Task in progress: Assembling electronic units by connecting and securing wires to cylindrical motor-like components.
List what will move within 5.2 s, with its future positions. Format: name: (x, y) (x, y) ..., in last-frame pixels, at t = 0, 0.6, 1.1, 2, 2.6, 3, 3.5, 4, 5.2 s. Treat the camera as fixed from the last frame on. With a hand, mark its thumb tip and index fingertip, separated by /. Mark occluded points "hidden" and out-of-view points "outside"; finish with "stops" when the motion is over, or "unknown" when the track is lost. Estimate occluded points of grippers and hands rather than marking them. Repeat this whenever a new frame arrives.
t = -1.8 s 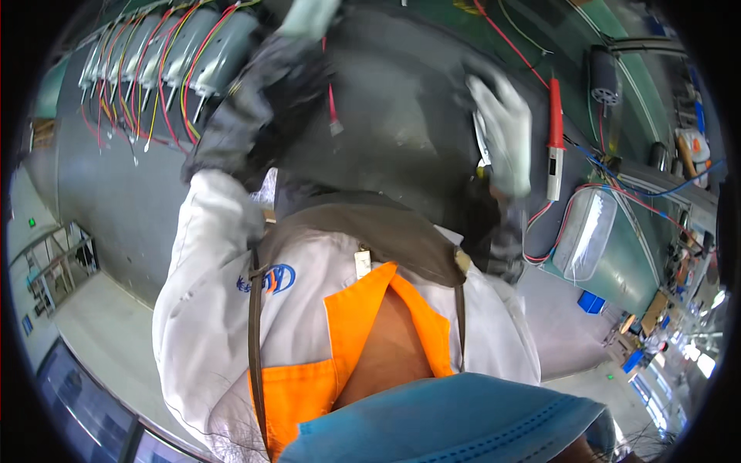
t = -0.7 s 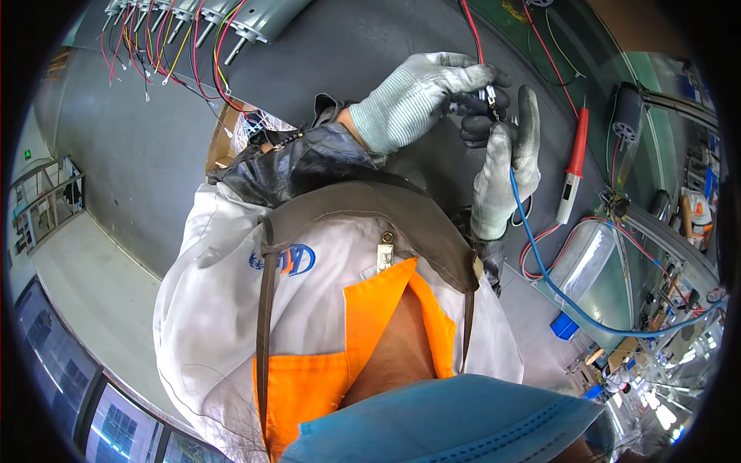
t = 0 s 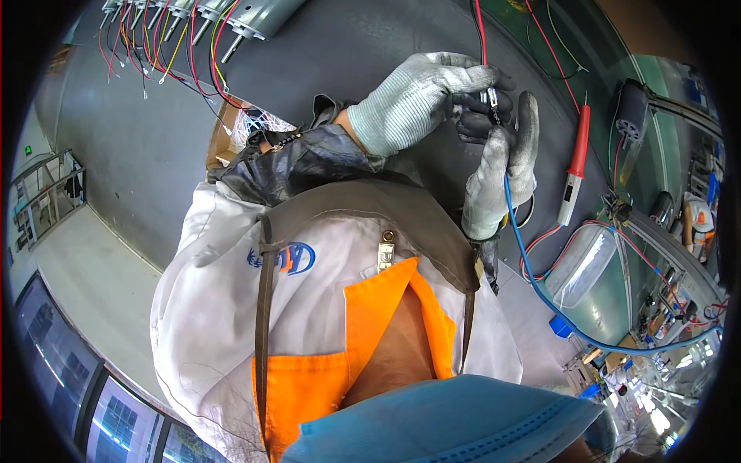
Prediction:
red and white test probe: (577, 164) (577, 152) (514, 31) (573, 168) stops
blue test lead with alligator clip: (533, 278) (567, 175) (566, 204) (593, 219) (667, 247) stops
grey cylindrical motor with wires: outside outside outside outside outside outside (421, 82) (403, 88) (397, 111)
left hand: (488, 67)/(507, 87) (428, 27)/(456, 28) (413, 20)/(449, 29) (420, 13)/(444, 33) unknown
right hand: (492, 133)/(527, 99) (552, 168)/(587, 150) (540, 80)/(547, 55) (515, 171)/(556, 130) outside outside (434, 153)/(439, 102) (320, 137)/(311, 121) (588, 233)/(592, 233)

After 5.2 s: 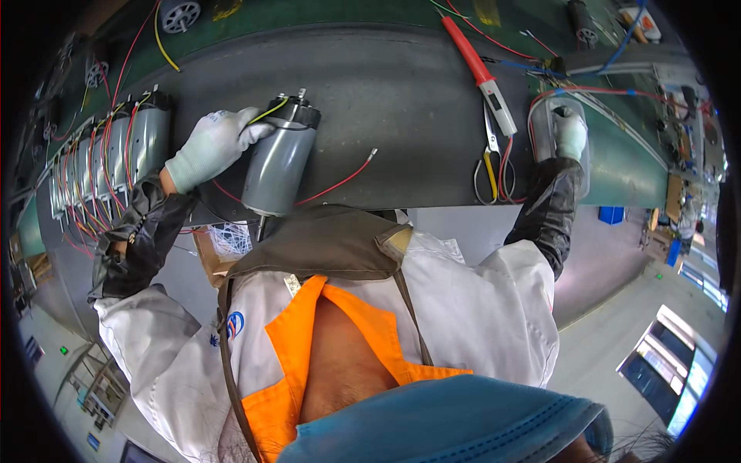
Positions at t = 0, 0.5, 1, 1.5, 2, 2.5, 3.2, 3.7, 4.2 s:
grey cylindrical motor with wires: (281, 159) (274, 164) (269, 166) (279, 165) (289, 167) (291, 169) (300, 172) (303, 183) (313, 172)
white zip tie: hidden (548, 100) (430, 92) (286, 115) (298, 101) (304, 93) (316, 92) (310, 103) (336, 85)
left hand: (266, 124)/(257, 116) (253, 136)/(228, 155) (241, 118)/(236, 160) (272, 110)/(270, 107) (286, 108)/(285, 101) (286, 106)/(281, 100) (300, 104)/(296, 97) (304, 108)/(303, 97) (302, 123)/(300, 107)
right hand: (553, 114)/(558, 112) (554, 105)/(549, 95) (298, 157)/(273, 146) (296, 106)/(289, 86) (299, 95)/(291, 75) (299, 87)/(297, 65) (316, 88)/(312, 61) (320, 99)/(313, 85) (350, 61)/(348, 63)

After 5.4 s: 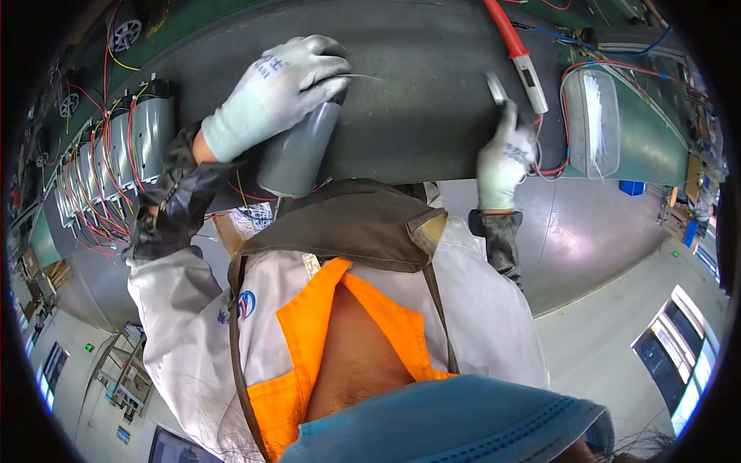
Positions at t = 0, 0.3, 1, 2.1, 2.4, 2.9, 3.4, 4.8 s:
yellow-handled scissors: (502, 106) (452, 94) (484, 93) (471, 119) (362, 41) (359, 47) (426, 84) (426, 84)
blue test lead with alligator clip: (631, 52) (631, 52) (631, 52) (631, 52) (631, 52) (631, 52) (631, 52) (452, 299)
grey cylindrical motor with wires: (301, 141) (301, 134) hidden (287, 138) (287, 138) (287, 138) (295, 125) hidden
white zip tie: (361, 78) (288, 50) hidden (271, 47) (276, 41) (253, 44) hidden hidden
left hand: (336, 84)/(340, 63) (291, 14)/(320, 19) unknown
right hand: (498, 131)/(506, 102) (464, 114)/(469, 82) (487, 116)/(487, 87) (449, 149)/(446, 105) (354, 69)/(357, 41) (332, 85)/(372, 51) (318, 118)/(321, 123) (377, 78)/(366, 24)

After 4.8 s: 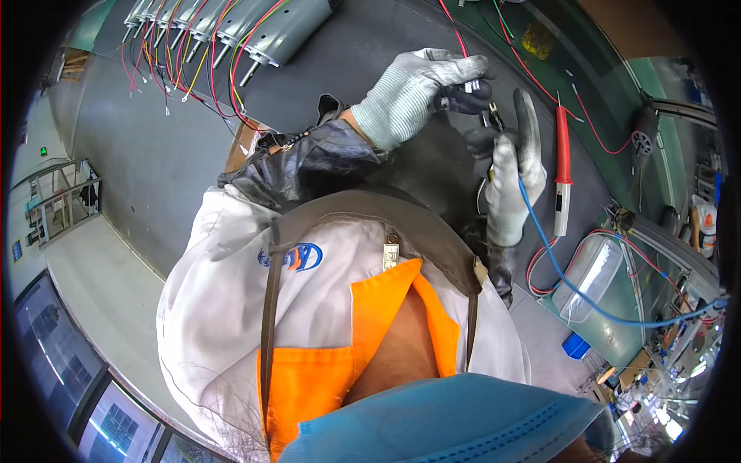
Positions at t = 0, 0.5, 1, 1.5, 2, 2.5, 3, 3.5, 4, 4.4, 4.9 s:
red and white test probe: (563, 171) (563, 171) (564, 163) (500, 47) (558, 159) (567, 173) (575, 187) stops
blue test lead with alligator clip: (562, 275) (538, 293) (583, 172) (582, 191) (620, 224) (624, 198) (647, 238) stops
grey cylindrical motor with wires: outside outside outside outside outside outside outside (480, 19) (442, 79) (435, 75) (419, 70)
left hand: (474, 61)/(486, 76) (494, 72)/(500, 91) (426, 44)/(448, 48) (407, 44)/(431, 44) (406, 50)/(427, 55) outside (365, 30)/outside (428, 48)/(432, 21) (426, 56)/(430, 33) (427, 22)/(409, 55) (420, 34)/(397, 28)
right hand: (497, 141)/(515, 102) (491, 130)/(527, 96) (547, 191)/(573, 173) (523, 83)/(524, 62) (554, 192)/(570, 175) (561, 126)/(566, 93) outside (494, 78)/(478, 40) (488, 97)/(495, 59) (466, 75)/(473, 66) (327, 147)/(325, 127)

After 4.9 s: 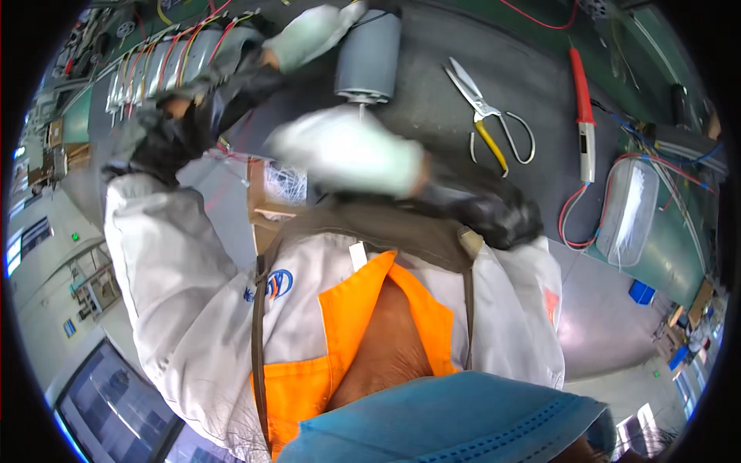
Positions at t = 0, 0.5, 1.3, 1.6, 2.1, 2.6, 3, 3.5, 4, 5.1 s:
grey cylindrical motor with wires: (369, 54) (372, 96) (379, 126) (363, 127) (361, 132) (379, 127) (394, 139) (398, 144) (405, 140) (389, 159)
white zip tie: hidden hidden (613, 132) (437, 89) (378, 117) (391, 94) (437, 88) (439, 80) (450, 88) (431, 93)
left hand: (356, 21)/(337, 25) (365, 52)/(354, 49) (377, 80)/(353, 99) (368, 67)/(340, 103) (365, 77)/(364, 89) (367, 62)/(369, 70) (411, 79)/(406, 77) (426, 81)/(422, 72) (408, 82)/(411, 61) (404, 120)/(419, 104)
right hand: (302, 159)/(295, 143) (615, 180)/(623, 171) (611, 149)/(604, 140) (431, 102)/(419, 93) (386, 115)/(363, 103) (420, 127)/(418, 99) (450, 77)/(445, 58) (445, 73)/(434, 49) (473, 82)/(467, 78) (447, 27)/(434, 29)

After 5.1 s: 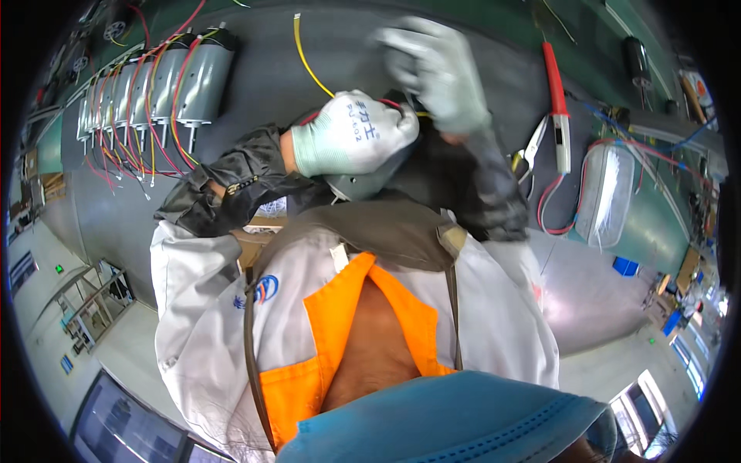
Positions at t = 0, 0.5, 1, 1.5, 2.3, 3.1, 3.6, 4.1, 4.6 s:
yellow-handled scissors: (529, 156) (519, 159) (518, 191) (454, 145) (493, 142) (493, 142) (493, 142) (493, 142) hidden
blue test lead with alligator clip: (666, 145) (666, 145) (666, 145) (666, 145) (666, 145) (597, 90) (454, 254) (406, 263) (519, 157)
grey cylindrical motor with wires: (368, 168) (372, 157) (375, 149) (375, 149) (378, 67) hidden hidden hidden hidden
white zip tie: (409, 102) (447, 79) (408, 71) (409, 65) (348, 136) (336, 148) (353, 140) (370, 133) (387, 127)
left hand: (382, 129)/(396, 112) (413, 116)/(422, 89) (389, 59)/(414, 50) (391, 42)/(416, 49) (370, 66)/(346, 36) (380, 61)/(403, 71) (393, 45)/(417, 49) (391, 42)/(417, 50) (382, 52)/(401, 47)
right hand: (425, 34)/(411, 36) (494, 196)/(519, 171) (505, 230)/(529, 193) (443, 169)/(460, 122) (393, 65)/(398, 62) (512, 110)/(504, 104) (444, 99)/(453, 54) (437, 98)/(452, 53) (446, 101)/(455, 54)

